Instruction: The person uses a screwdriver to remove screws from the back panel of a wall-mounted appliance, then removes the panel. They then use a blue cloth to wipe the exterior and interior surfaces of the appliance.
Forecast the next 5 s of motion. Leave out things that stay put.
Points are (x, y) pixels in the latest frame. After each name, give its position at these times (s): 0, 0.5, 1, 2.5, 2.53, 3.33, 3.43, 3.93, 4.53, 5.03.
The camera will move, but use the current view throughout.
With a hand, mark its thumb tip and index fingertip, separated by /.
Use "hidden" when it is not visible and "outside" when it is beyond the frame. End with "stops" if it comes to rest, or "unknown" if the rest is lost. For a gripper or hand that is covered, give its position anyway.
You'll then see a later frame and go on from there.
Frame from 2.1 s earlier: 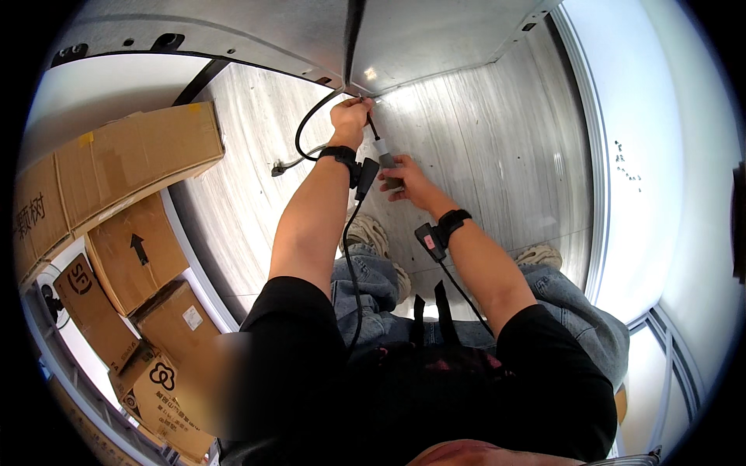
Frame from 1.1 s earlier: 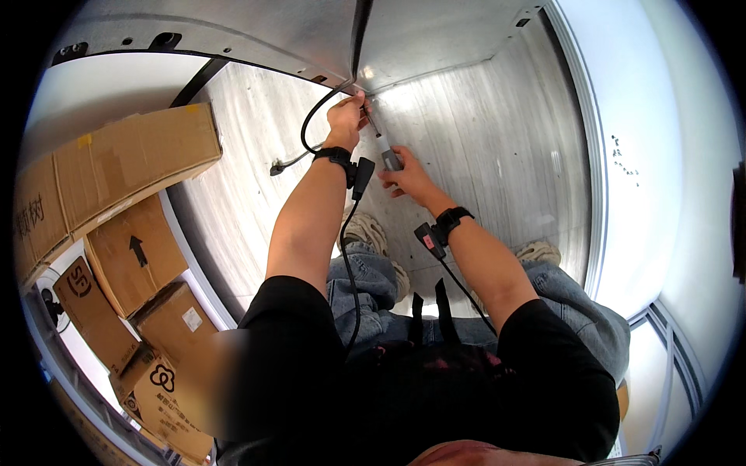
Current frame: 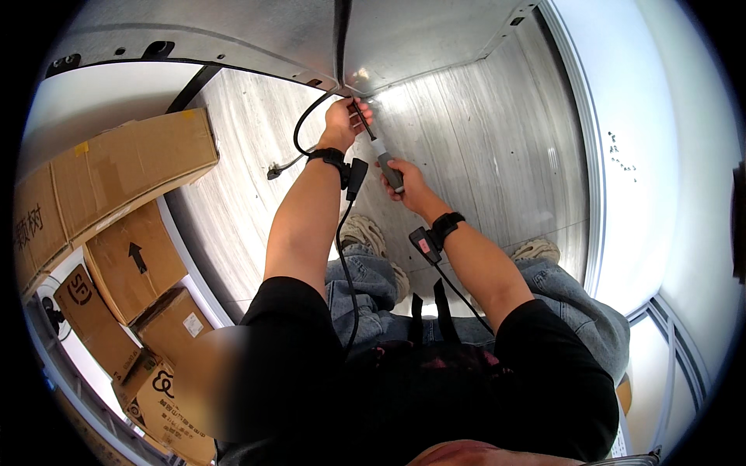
gray-handled screwdriver: (379, 148) (377, 148) (379, 147) (441, 144) (451, 146) (541, 195) (541, 193) (503, 159) (417, 141) (407, 140)
small metal screw: hidden hidden hidden (429, 85) (443, 86) (591, 120) (590, 120) hidden hidden hidden
left hand: (350, 99)/(358, 100) (350, 100)/(361, 99) (348, 101)/(361, 98) (425, 86)/(432, 86) (438, 85)/(445, 86) (591, 119)/(591, 112) (590, 119)/(592, 112) (502, 100)/(509, 106) (393, 97)/(403, 97) (390, 95)/(396, 96)
right hand: (391, 161)/(378, 166) (379, 167)/(384, 161) (379, 175)/(386, 160) (435, 171)/(450, 157) (444, 171)/(458, 159) (522, 205)/(535, 205) (523, 203)/(537, 204) (489, 176)/(500, 172) (432, 161)/(423, 165) (417, 166)/(411, 165)

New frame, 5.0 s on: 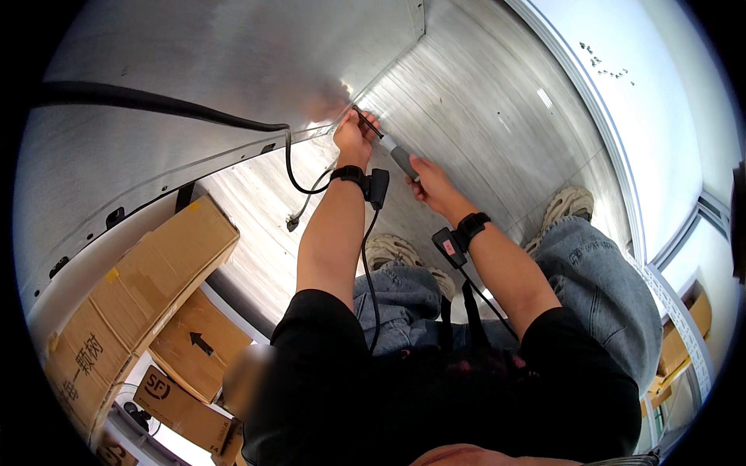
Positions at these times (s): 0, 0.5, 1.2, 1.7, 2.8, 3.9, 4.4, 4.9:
gray-handled screwdriver: (389, 144) (390, 144) (389, 144) (392, 142) (390, 143) (397, 145) (441, 130) (541, 125)
small metal screw: (353, 106) (353, 106) hidden hidden hidden (355, 110) (405, 81) (550, 33)
left hand: (352, 112)/(358, 109) (353, 113)/(358, 110) (362, 108)/(364, 110) (364, 107)/(363, 111) (363, 107)/(363, 109) (364, 111)/(363, 111) (401, 79)/(409, 80) (549, 33)/(548, 32)
right hand: (410, 166)/(406, 166) (416, 152)/(406, 164) (410, 157)/(408, 168) (406, 158)/(409, 158) (403, 166)/(405, 158) (405, 172)/(413, 153) (447, 159)/(453, 142) (531, 153)/(542, 141)

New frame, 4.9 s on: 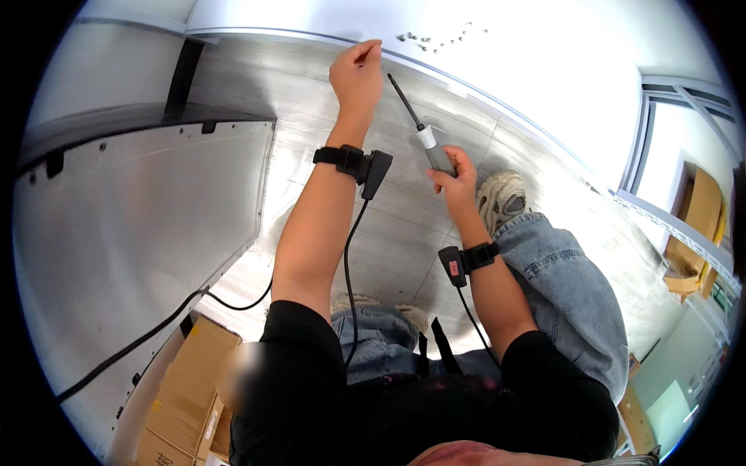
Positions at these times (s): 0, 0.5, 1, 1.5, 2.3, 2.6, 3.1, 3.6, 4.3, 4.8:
gray-handled screwdriver: (427, 136) (432, 136) (421, 135) (339, 173) (326, 170) stops
small metal screw: (380, 45) (398, 35) hidden hidden hidden hidden hidden hidden hidden hidden
left hand: (379, 47)/(380, 45) (392, 34)/(392, 26) (377, 46)/(377, 39) (290, 154)/(300, 145) (283, 155)/(286, 150) stops
right hand: (428, 170)/(436, 151) (433, 169)/(441, 151) (423, 166)/(430, 149) (355, 193)/(360, 180) (350, 174)/(352, 178) (351, 173)/(353, 179) (352, 169)/(353, 179) (347, 180)/(350, 184) (346, 172)/(349, 166) (343, 178)/(349, 170)

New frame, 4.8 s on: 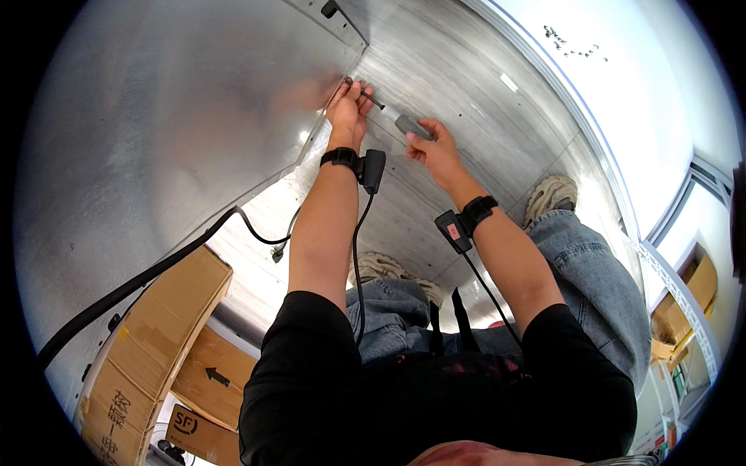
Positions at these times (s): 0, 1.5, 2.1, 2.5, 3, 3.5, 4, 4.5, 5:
gray-handled screwdriver: (392, 114) (387, 119) (390, 120) (393, 127) (413, 142) (433, 134) (461, 85) (510, 80) (581, 61)
vented sheet-metal panel: (161, 140) (161, 140) (161, 140) (161, 140) (161, 140) (168, 133) (185, 124) (205, 122) (202, 111)
small metal screw: (346, 79) (346, 79) (348, 82) (353, 88) (372, 82) (397, 75) (432, 97) hidden hidden
left hand: (354, 84)/(354, 80) (350, 80)/(352, 78) (345, 83)/(352, 81) (350, 85)/(357, 85) (376, 93)/(383, 95) (390, 73)/(397, 73) (427, 97)/(426, 94) (436, 105)/(433, 96) (433, 102)/(431, 96)
right hand: (412, 128)/(416, 123) (405, 131)/(406, 128) (400, 144)/(407, 128) (404, 146)/(406, 137) (423, 162)/(425, 150) (432, 153)/(435, 143) (435, 99)/(450, 91) (492, 83)/(503, 85) (570, 66)/(585, 67)

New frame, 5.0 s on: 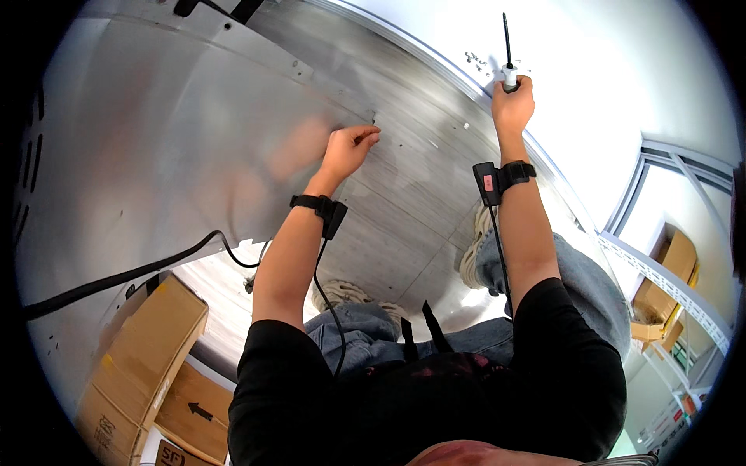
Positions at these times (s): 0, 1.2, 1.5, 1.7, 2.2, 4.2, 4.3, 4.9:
gray-handled screwdriver: (509, 77) (290, 25) (295, 29) (307, 28) (409, 4) (646, 9) hidden hidden
vented sheet-metal panel: (186, 146) (149, 153) (149, 166) (153, 153) (195, 91) hidden hidden hidden
left hand: (376, 136)/(375, 131) (345, 120)/(346, 112) (349, 124)/(350, 115) (361, 133)/(360, 120) (377, 134)/(381, 126) (326, 32)/(349, 37) (317, 33)/(341, 35) (309, 41)/(323, 51)
right hand: (499, 83)/(513, 81) (262, 38)/(276, 32) (265, 44)/(283, 50) (277, 37)/(288, 45) outside/(380, 4) unknown

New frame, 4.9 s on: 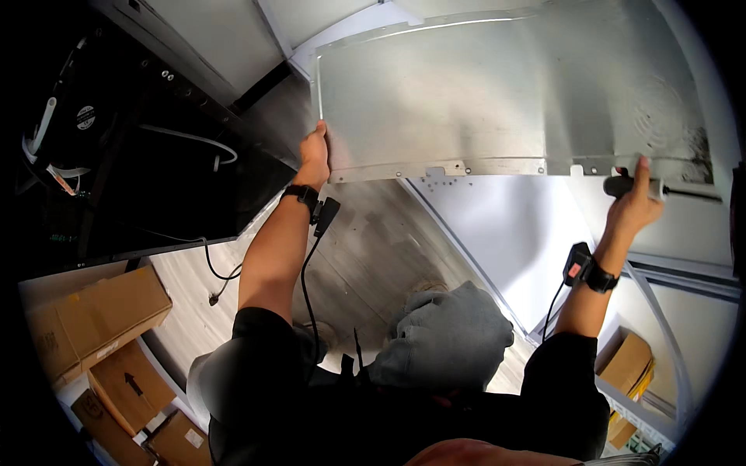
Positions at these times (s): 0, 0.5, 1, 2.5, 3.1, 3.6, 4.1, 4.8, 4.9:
gray-handled screwdriver: (654, 189) (643, 229) (639, 221) (529, 142) (514, 151) (501, 181) (495, 195) (446, 99) (430, 87)
vented sheet-metal panel: (495, 103) (518, 124) (528, 132) (472, 85) (471, 91) (472, 106) (470, 108) (452, 70) (452, 70)
left hand: (320, 122)/(329, 131) (356, 96)/(358, 95) (399, 120)/(384, 83) (384, 92)/(381, 67) (381, 89)/(377, 67) (405, 121)/(405, 102) (429, 153)/(432, 135) (423, 62)/(441, 57) (394, 28)/(420, 39)
right hand: (643, 158)/(643, 157) (636, 193)/(636, 199) (630, 190)/(628, 200) (508, 122)/(528, 125) (496, 134)/(516, 137) (486, 171)/(499, 179) (481, 189)/(489, 197) (448, 140)/(443, 97) (439, 134)/(431, 80)

